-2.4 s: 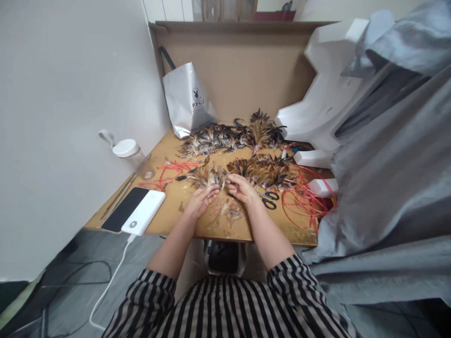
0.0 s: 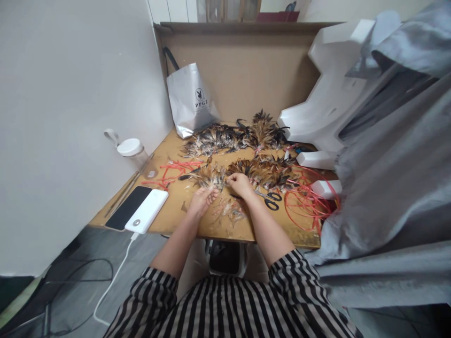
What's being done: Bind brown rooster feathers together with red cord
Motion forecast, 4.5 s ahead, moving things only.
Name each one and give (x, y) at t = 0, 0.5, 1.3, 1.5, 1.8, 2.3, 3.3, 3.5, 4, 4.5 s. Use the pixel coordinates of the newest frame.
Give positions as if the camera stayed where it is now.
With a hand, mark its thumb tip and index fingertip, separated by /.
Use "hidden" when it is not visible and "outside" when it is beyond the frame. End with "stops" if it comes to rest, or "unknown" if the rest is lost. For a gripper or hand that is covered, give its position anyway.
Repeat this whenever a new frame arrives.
right hand: (229, 181)/(228, 183) (228, 176)/(228, 178) (231, 178)/(230, 181) (230, 183)/(230, 184) (232, 185)/(232, 187) (224, 179)/(223, 180) (215, 184)/(216, 184) (215, 184)/(215, 184) (228, 185)/(229, 185) (229, 177)/(228, 178)

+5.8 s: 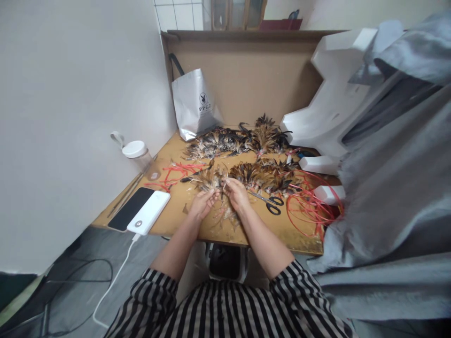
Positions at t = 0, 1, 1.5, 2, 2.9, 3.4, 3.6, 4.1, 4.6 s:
small bunch of brown rooster feathers: (207, 182) (204, 181) (206, 182) (208, 182) (217, 185) (219, 185) (220, 184) (221, 186) (206, 186)
left hand: (215, 191)/(217, 190) (213, 190)/(215, 189) (216, 190)/(216, 190) (218, 192)/(219, 193) (224, 198)/(223, 204) (223, 200)/(223, 204) (223, 199)/(222, 203) (222, 199)/(223, 202) (212, 197)/(214, 201)
right hand: (227, 180)/(226, 180) (225, 184)/(222, 184) (218, 192)/(215, 194) (218, 190)/(217, 189) (218, 198)/(225, 199) (218, 196)/(219, 196) (219, 195)/(220, 196) (218, 195)/(222, 197) (222, 188)/(222, 186)

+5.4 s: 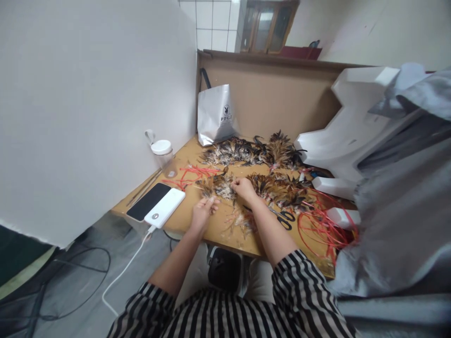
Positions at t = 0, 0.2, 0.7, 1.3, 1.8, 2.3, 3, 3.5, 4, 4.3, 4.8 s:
small bunch of brown rooster feathers: (207, 191) (205, 190) (205, 190) (206, 188) (222, 185) (225, 187) (223, 188) (224, 188) stops
left hand: (214, 198)/(216, 199) (213, 198)/(214, 198) (213, 198)/(214, 198) (215, 197)/(215, 197) (229, 194)/(229, 195) (231, 197)/(231, 200) (229, 197)/(229, 200) (231, 198)/(231, 201) (232, 200)/(232, 204) stops
right hand: (233, 186)/(232, 188) (230, 187)/(230, 188) (233, 188)/(231, 189) (232, 187)/(233, 189) (235, 191)/(235, 192) (232, 196)/(232, 197) (231, 195)/(231, 196) (231, 196)/(232, 196) (231, 195)/(233, 197) (231, 196)/(233, 198) (231, 199)/(233, 201)

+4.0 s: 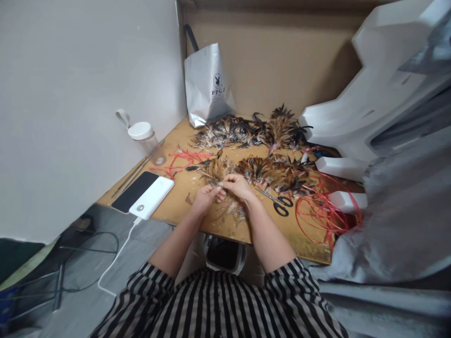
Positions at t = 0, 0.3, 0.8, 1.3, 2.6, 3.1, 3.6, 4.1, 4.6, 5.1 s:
small bunch of brown rooster feathers: (216, 174) (216, 174) (217, 175) (217, 175) (204, 189) (190, 184) (183, 183) (195, 178) (208, 174) (209, 175)
short piece of red cord: hidden hidden hidden hidden hidden hidden hidden (211, 193) (219, 197) (221, 193)
left hand: (222, 188)/(223, 192) (221, 189)/(222, 195) (222, 189)/(224, 195) (220, 189)/(220, 193) (209, 201)/(213, 209) (198, 196)/(203, 203) (192, 192)/(196, 191) (202, 184)/(203, 182) (216, 184)/(220, 182) (217, 187)/(219, 187)
right hand: (220, 183)/(223, 185) (220, 184)/(223, 186) (219, 188)/(222, 189) (216, 187)/(218, 190) (190, 173)/(189, 174) unknown

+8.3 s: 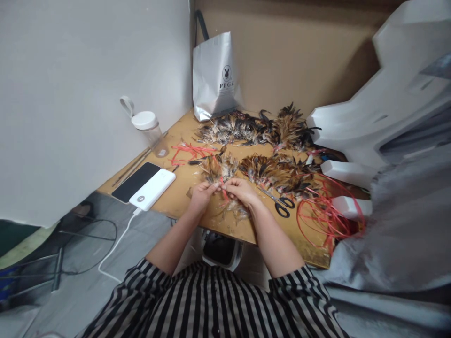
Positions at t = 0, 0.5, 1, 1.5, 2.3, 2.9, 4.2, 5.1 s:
right hand: (223, 187)/(224, 189) (225, 186)/(223, 189) (223, 187)/(228, 188) (224, 189)/(225, 186) (229, 182)/(230, 182) stops

